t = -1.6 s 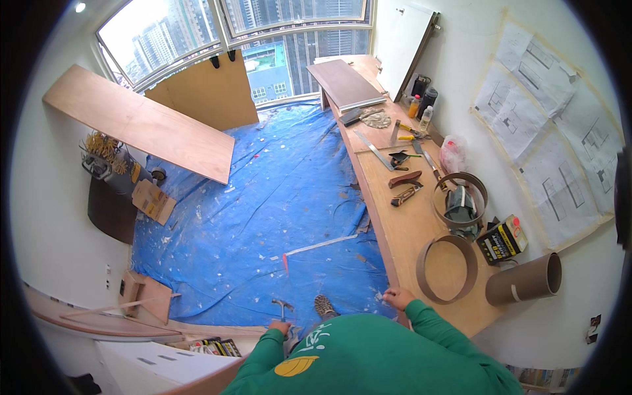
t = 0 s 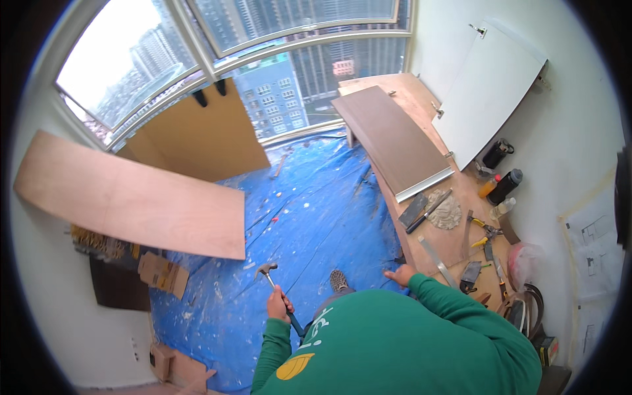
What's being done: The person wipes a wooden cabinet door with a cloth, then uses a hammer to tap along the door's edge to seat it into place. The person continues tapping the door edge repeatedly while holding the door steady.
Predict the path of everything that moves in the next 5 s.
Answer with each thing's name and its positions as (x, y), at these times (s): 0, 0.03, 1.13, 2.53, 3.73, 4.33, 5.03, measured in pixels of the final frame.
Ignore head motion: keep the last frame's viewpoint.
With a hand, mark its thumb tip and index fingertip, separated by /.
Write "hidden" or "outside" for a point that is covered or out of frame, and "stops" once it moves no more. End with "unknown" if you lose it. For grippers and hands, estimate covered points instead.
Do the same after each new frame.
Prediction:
claw hammer with teal handle: (280, 296) (281, 291) (306, 180) (329, 121) (338, 130) (334, 124) (342, 122)
left hand: (274, 289)/(281, 298) (276, 280)/(282, 290) (304, 170)/(307, 175) (327, 114)/(331, 118) (335, 122)/(339, 127) (334, 116)/(331, 120) (341, 111)/(338, 117)
right hand: (388, 275)/(397, 283) (392, 274)/(401, 283) (380, 117)/(386, 115) (374, 121)/(379, 111) unknown

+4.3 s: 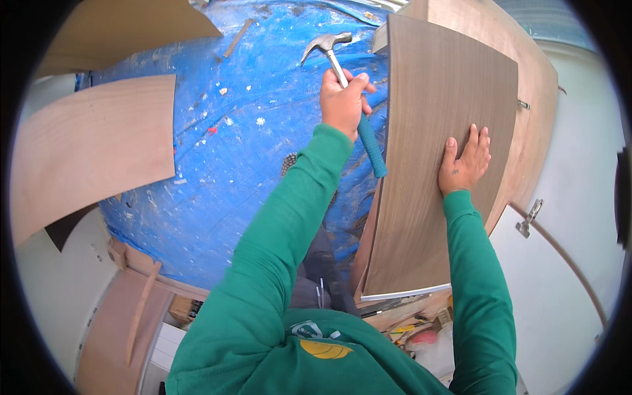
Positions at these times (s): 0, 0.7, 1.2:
claw hammer with teal handle: (352, 99) (375, 92) (361, 110)
left hand: (365, 73)/(350, 76) (393, 66)/(374, 66) (357, 77)/(370, 93)

